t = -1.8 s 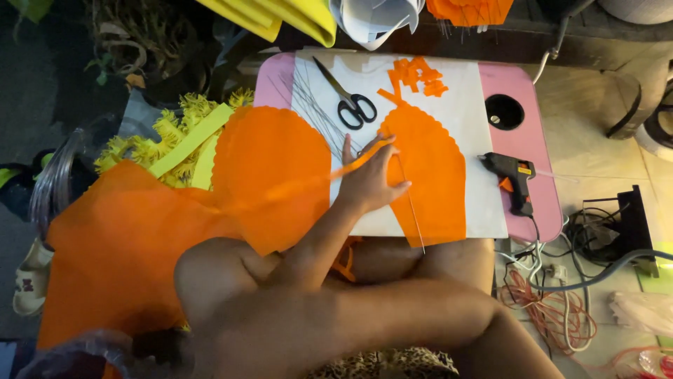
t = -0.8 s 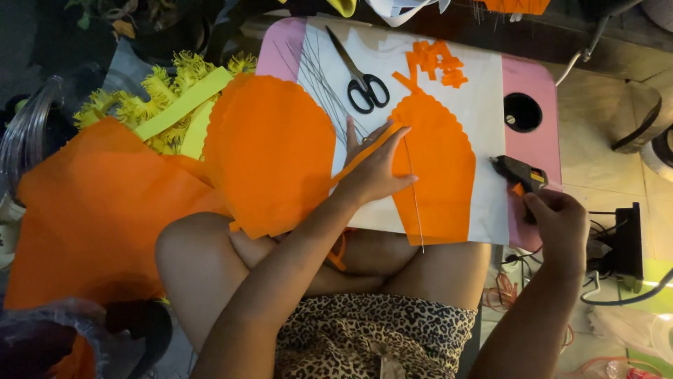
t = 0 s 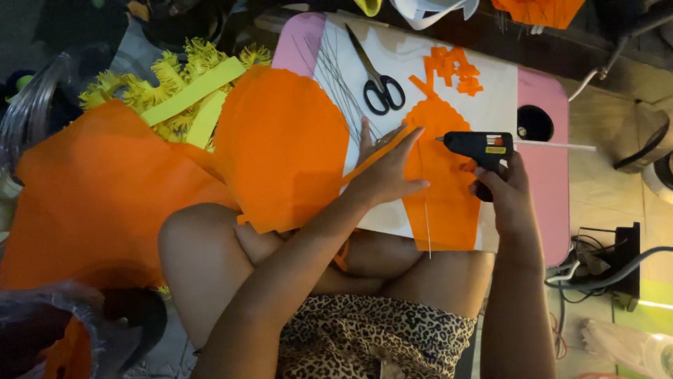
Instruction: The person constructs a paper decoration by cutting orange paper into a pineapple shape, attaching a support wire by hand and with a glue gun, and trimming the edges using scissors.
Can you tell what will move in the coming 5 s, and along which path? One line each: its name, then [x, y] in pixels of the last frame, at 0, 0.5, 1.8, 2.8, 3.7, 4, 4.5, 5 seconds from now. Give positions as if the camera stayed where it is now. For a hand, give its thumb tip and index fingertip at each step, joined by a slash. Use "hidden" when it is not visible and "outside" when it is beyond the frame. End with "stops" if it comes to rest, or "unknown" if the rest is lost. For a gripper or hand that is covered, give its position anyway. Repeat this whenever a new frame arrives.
black hot glue gun: [483, 151] [466, 144] [462, 144] [464, 152] [470, 158] stops
right hand: [479, 168]/[491, 154] [458, 154]/[476, 149] [453, 157]/[474, 151] [458, 165]/[476, 158] [459, 173]/[479, 166] [459, 175]/[476, 167] [460, 179]/[480, 170] [460, 176]/[482, 169]

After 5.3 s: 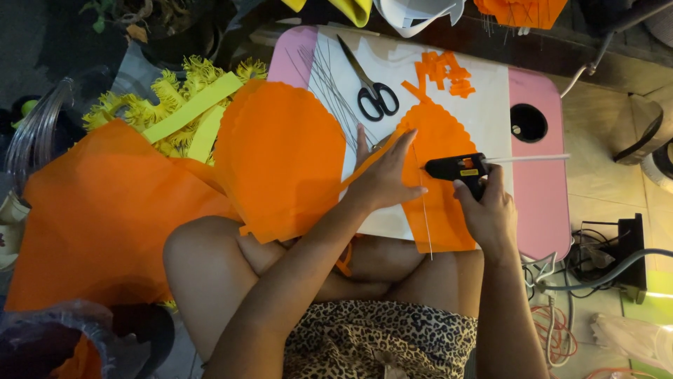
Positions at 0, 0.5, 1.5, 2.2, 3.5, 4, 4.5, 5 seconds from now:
black hot glue gun: [463, 169] [462, 167] [462, 171] [461, 168] [465, 178] [474, 177] [539, 177] [530, 186]
left hand: [425, 192]/[416, 130] [426, 192]/[418, 130] [425, 192]/[416, 130] [425, 192]/[417, 130] [425, 192]/[417, 130] [425, 191]/[416, 129] [431, 189]/[420, 133] [429, 193]/[415, 147]
right hand: [456, 185]/[476, 179] [454, 182]/[476, 173] [451, 181]/[476, 162] [451, 179]/[475, 166] [457, 190]/[485, 165] [464, 190]/[494, 177] [541, 191]/[563, 193] [442, 148]/[441, 136]

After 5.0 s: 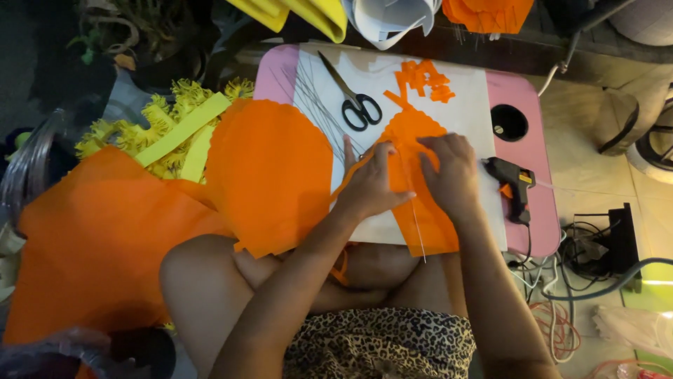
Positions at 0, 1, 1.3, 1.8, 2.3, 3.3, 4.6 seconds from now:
long thin orange paper strip: [355, 168] [368, 206] [371, 206] [372, 205] [378, 175] [379, 176] [383, 206]
left hand: [415, 199]/[397, 155] [413, 201]/[397, 150] [411, 200]/[398, 153] [414, 196]/[398, 152] [416, 192]/[399, 151] [396, 178]/[398, 143] [410, 172]/[407, 144]
right hand: [424, 153]/[422, 142] [425, 187]/[419, 193] [427, 198]/[414, 201] [431, 205]/[415, 197] [406, 171]/[403, 155] [412, 209]/[409, 183] [414, 226]/[414, 200]

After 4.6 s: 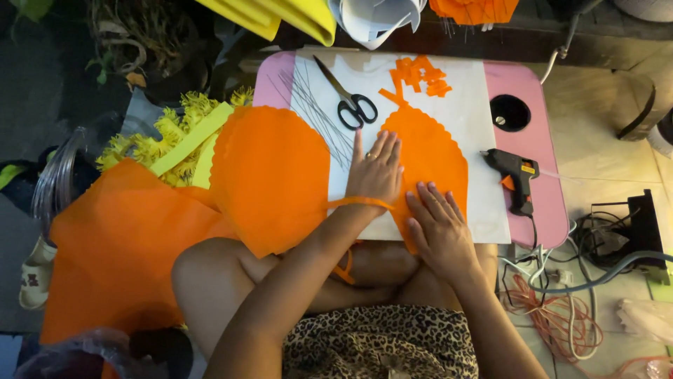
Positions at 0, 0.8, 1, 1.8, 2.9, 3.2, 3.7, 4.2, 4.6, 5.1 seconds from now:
black hot glue gun: [515, 172] [515, 172] [515, 172] [515, 172] [515, 172] [515, 172] [515, 172] [515, 172] [532, 176] [489, 182]
long thin orange paper strip: [375, 202] [361, 228] [361, 228] [361, 228] [367, 230] [361, 206] [358, 107] [337, 118] stops
left hand: [403, 167]/[400, 140] [400, 187]/[407, 171] [398, 195]/[404, 178] [397, 196]/[397, 170] [394, 198]/[395, 171] [395, 199]/[395, 170] [399, 198]/[400, 172] [396, 191]/[395, 162] [407, 201]/[396, 165] [404, 206]/[393, 166]
right hand: [410, 220]/[408, 195] [430, 226]/[410, 201] [440, 226]/[421, 198] [420, 246]/[431, 249] [424, 222]/[418, 215] [424, 175]/[418, 167] [362, 118]/[360, 79] [509, 185]/[538, 185] [544, 190]/[554, 187] [488, 195]/[487, 184]

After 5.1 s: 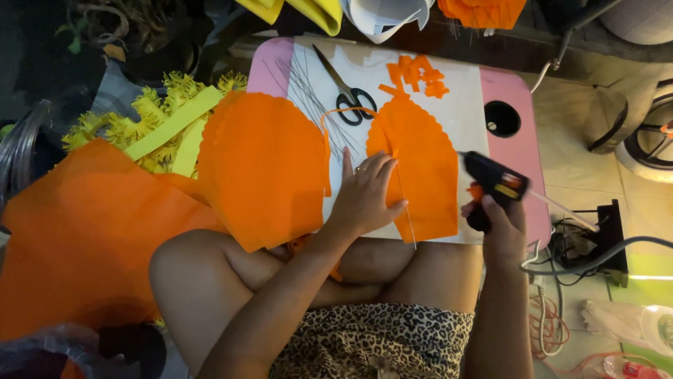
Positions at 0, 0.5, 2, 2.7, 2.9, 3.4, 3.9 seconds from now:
black hot glue gun: [493, 182] [443, 179] [441, 180] [441, 184] [443, 185] [445, 190] [447, 191]
right hand: [486, 196]/[484, 185] [442, 185]/[464, 165] [430, 185]/[462, 180] [431, 190]/[461, 182] [432, 190]/[465, 179] [431, 194]/[462, 189] [439, 198]/[464, 191]

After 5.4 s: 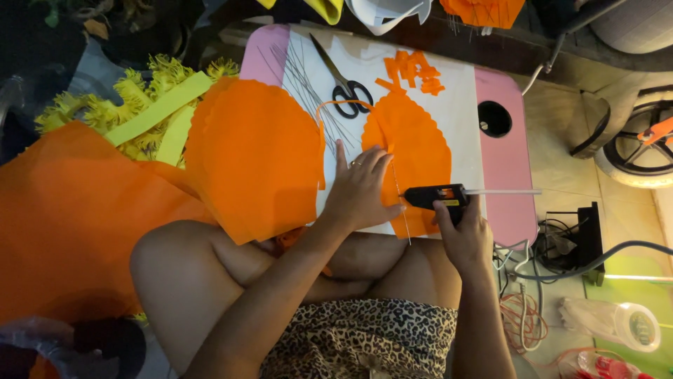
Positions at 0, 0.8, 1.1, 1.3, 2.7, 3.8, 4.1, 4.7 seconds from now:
black hot glue gun: [442, 199] [441, 199] [443, 200] [443, 201] [492, 166] stops
long thin orange paper strip: [334, 102] [334, 102] [334, 102] [334, 102] [334, 102] [337, 95] [345, 102] [351, 143]
left hand: [401, 209]/[390, 157] [400, 209]/[390, 156] [400, 209]/[390, 156] [401, 209]/[391, 156] [405, 206]/[395, 165] [405, 200]/[399, 144] [402, 199]/[398, 146] [402, 205]/[393, 150]
right hand: [430, 205]/[462, 187] [432, 206]/[460, 189] [435, 206]/[463, 189] [434, 208]/[463, 200] [506, 165]/[516, 179] [395, 142]/[402, 136] [396, 152]/[398, 147] [418, 184]/[414, 171]

